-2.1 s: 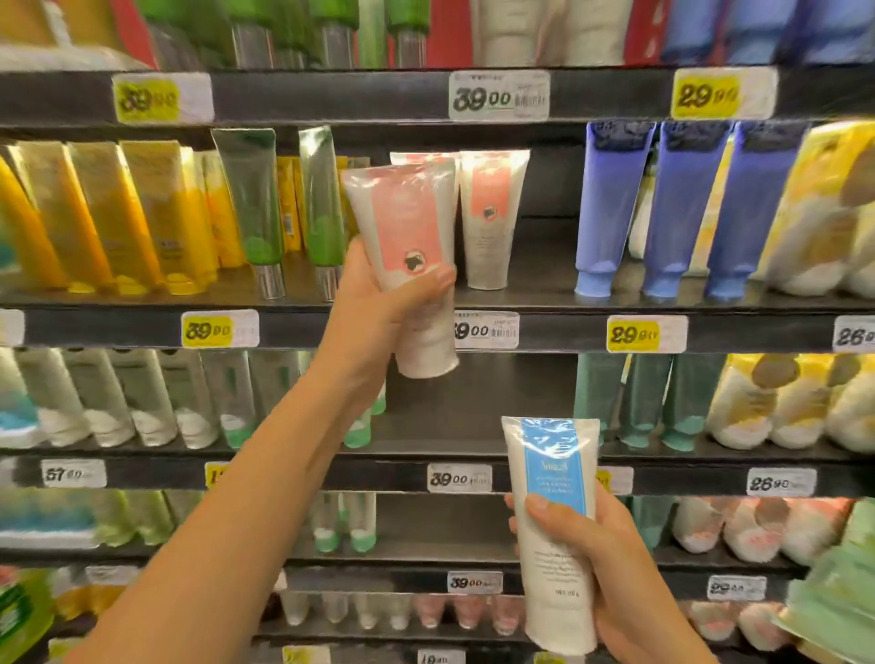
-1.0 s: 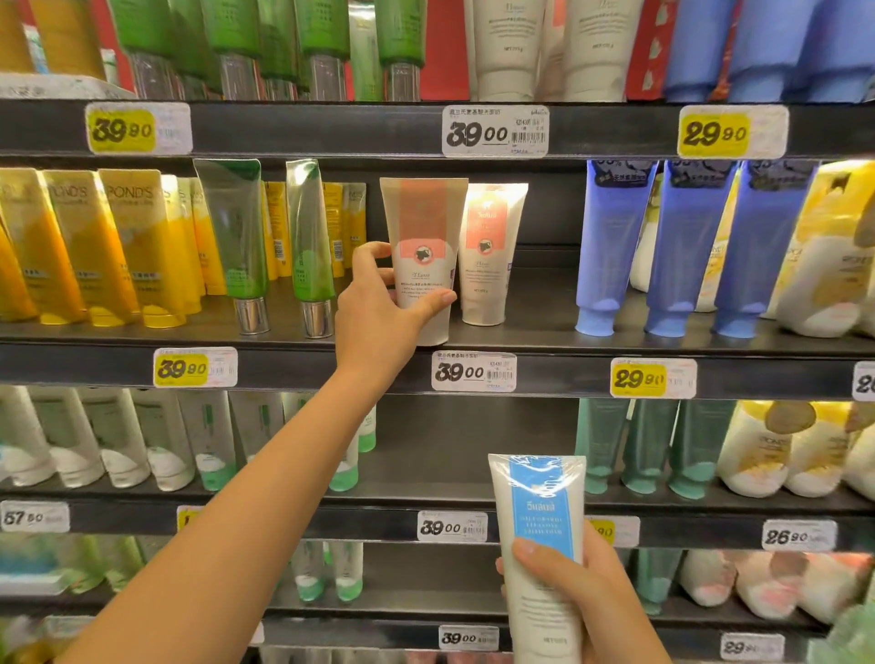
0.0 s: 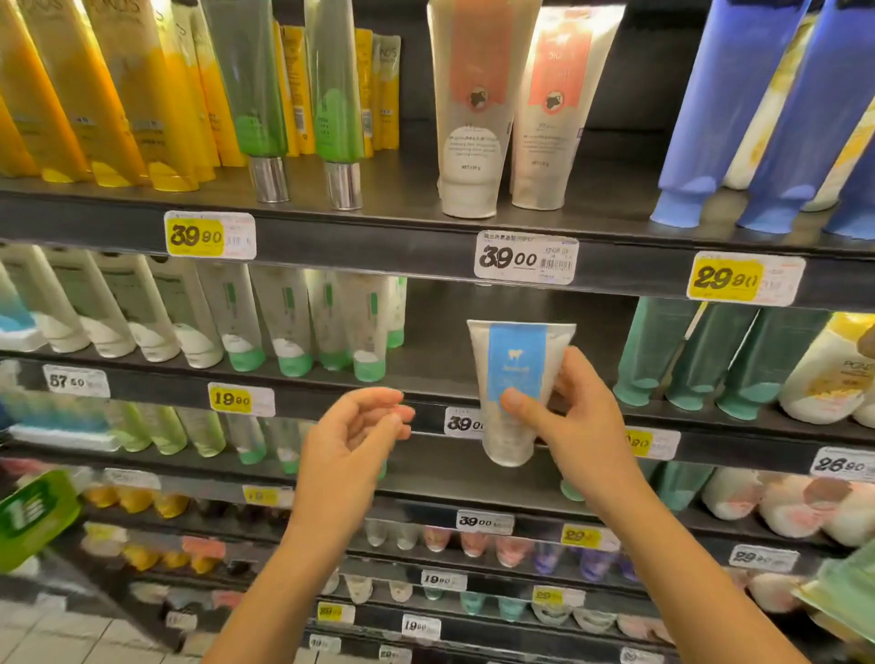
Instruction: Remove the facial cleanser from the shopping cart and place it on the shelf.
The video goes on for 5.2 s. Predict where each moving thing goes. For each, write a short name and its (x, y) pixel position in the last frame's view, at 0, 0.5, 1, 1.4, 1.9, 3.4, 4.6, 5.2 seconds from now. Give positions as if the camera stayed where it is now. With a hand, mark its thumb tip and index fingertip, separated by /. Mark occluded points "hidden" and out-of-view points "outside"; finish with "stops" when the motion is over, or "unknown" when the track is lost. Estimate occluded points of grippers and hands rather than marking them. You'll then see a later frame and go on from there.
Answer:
white cleanser tube with blue label: (517, 387) (481, 326) (472, 318) (470, 314) (469, 298) stops
left hand: (396, 417)/(403, 401) (385, 546)/(391, 529) (386, 546)/(393, 529) (382, 560)/(389, 543) (434, 639)/(450, 628) unknown
right hand: (501, 397)/(515, 365) (468, 318)/(486, 296) (458, 343)/(484, 319) (468, 335)/(493, 319) (628, 656)/(619, 655) unknown

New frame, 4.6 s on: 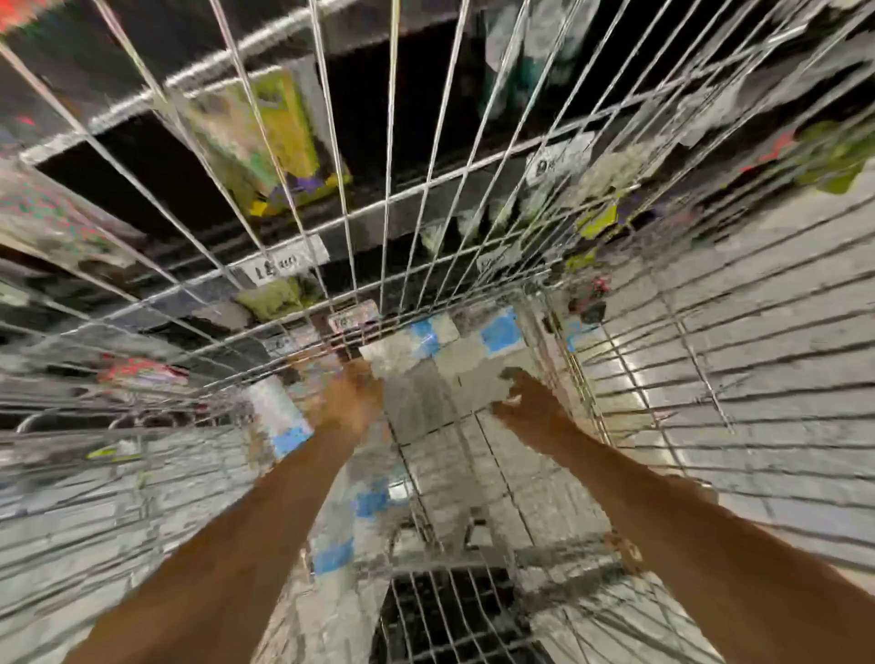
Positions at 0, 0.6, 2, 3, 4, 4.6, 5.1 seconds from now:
white cleanser tube with blue label: (407, 345) (410, 344) (394, 419) hidden hidden hidden hidden
white cleanser tube with blue label: (495, 335) (495, 335) (528, 412) hidden hidden hidden hidden
left hand: (376, 378)/(369, 373) (401, 362)/(364, 354) (358, 392)/(360, 385) unknown
right hand: (495, 404)/(504, 376) (452, 368)/(470, 362) (518, 406)/(508, 413) unknown

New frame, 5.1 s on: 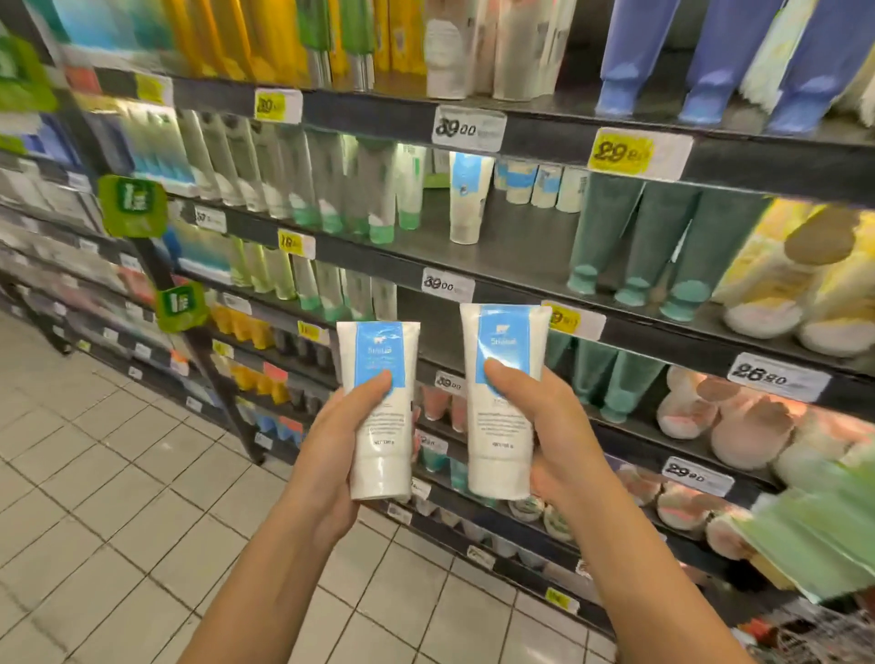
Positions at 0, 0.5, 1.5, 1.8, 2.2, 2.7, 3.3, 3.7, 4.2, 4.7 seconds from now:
white cleanser tube with blue label: (379, 407) (366, 279) (410, 256) (416, 237) (437, 203) (443, 206) (445, 205) (441, 201) hidden hidden
white cleanser tube with blue label: (502, 398) (488, 290) (528, 232) (530, 230) (532, 227) (533, 225) (531, 224) (529, 227) (529, 227) hidden
left hand: (393, 375)/(405, 375) (377, 265)/(398, 274) (413, 245)/(429, 247) (431, 243)/(434, 226) (448, 216)/(441, 183) (453, 229)/(439, 202) (449, 230)/(431, 211) (419, 328)/(428, 323) (472, 555)/(482, 562) outside
right hand: (474, 371)/(471, 353) (460, 265)/(474, 251) (488, 236)/(528, 217) (498, 231)/(535, 222) (503, 229)/(536, 221) (504, 229)/(536, 219) (505, 230)/(538, 225) (537, 360)/(526, 355) outside outside

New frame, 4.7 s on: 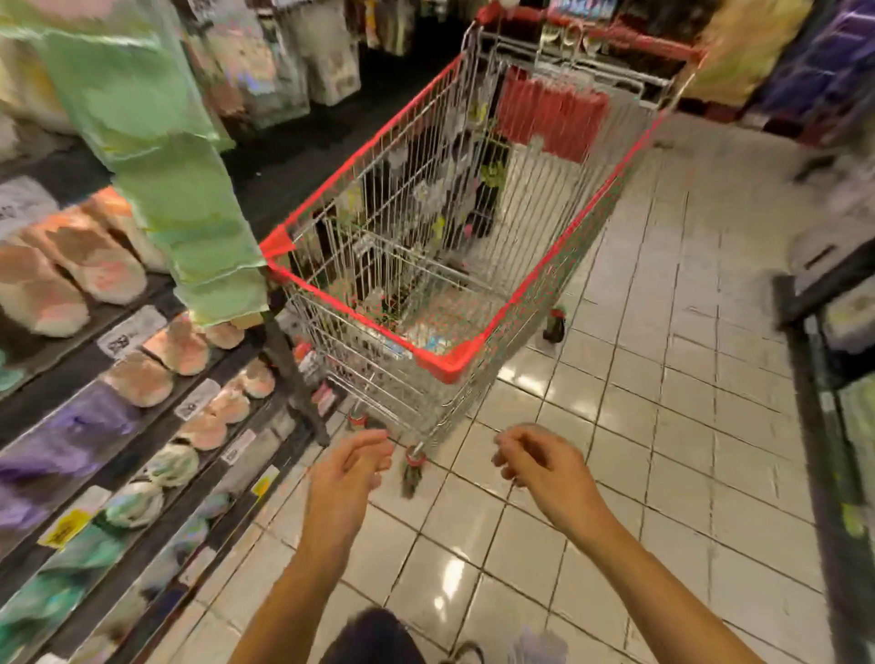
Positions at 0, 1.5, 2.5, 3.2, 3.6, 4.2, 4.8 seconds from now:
white cleanser tube with blue label: hidden hidden (427, 346) (437, 274) (449, 190) (514, 163) (442, 518)
white cleanser tube with blue label: hidden (443, 280) (432, 342) (456, 262) (454, 174) (487, 125) (394, 354)
left hand: (382, 446)/(391, 436) (421, 288)/(425, 277) (453, 354)/(432, 365) (450, 281)/(448, 290) (455, 206)/(438, 220) (495, 186)/(461, 203) (388, 516)/(337, 533)
right hand: (499, 442)/(491, 450) (445, 252)/(445, 255) (451, 347)/(449, 344) (465, 267)/(462, 278) (463, 177)/(447, 198) (491, 143)/(469, 158) (401, 380)/(366, 404)

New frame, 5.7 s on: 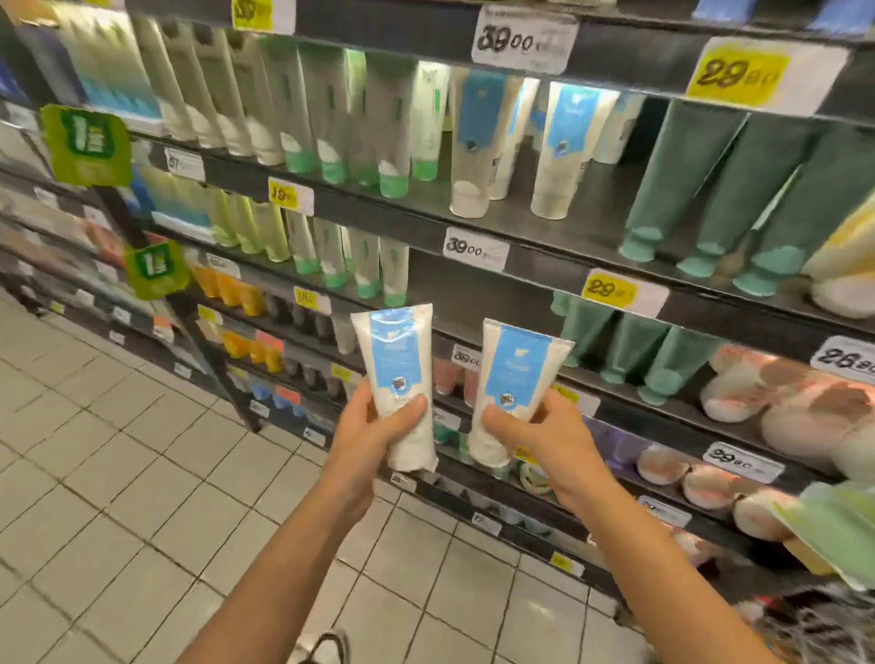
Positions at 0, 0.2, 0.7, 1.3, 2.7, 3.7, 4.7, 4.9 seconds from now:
white cleanser tube with blue label: (399, 386) (393, 335) (430, 295) (436, 291) (429, 282) stops
white cleanser tube with blue label: (513, 390) (473, 353) (482, 312) (485, 308) (474, 297) stops
left hand: (424, 399)/(410, 374) (410, 357)/(402, 336) (439, 318)/(431, 285) (446, 321)/(428, 288) (397, 366)/(402, 356) outside outside outside
right hand: (480, 413)/(488, 384) (453, 372)/(471, 345) (462, 324)/(486, 306) (463, 326)/(489, 302) (501, 421)/(504, 410) outside outside outside

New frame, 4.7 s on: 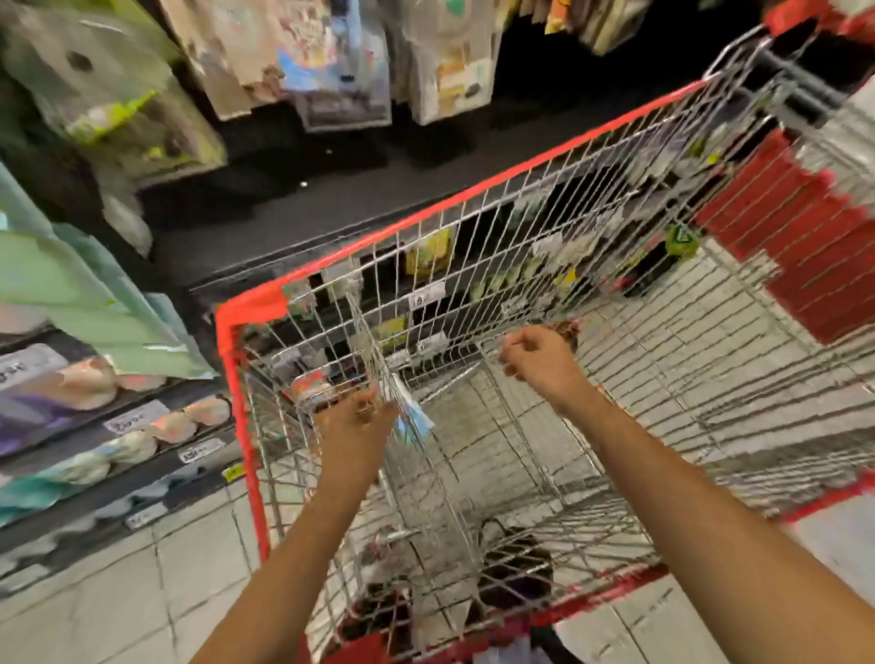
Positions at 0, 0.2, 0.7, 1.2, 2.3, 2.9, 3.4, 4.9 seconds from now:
white cleanser tube with blue label: (409, 413) (409, 413) (409, 413) (407, 406) (468, 399) outside outside outside
left hand: (393, 397)/(383, 388) (420, 397)/(393, 381) (417, 399)/(395, 376) (421, 397)/(395, 376) (478, 461)/(443, 429) outside outside outside
right hand: (507, 349)/(504, 356) (482, 341)/(481, 347) (418, 419)/(423, 409) (413, 423)/(423, 423) (468, 336)/(479, 356) outside outside outside

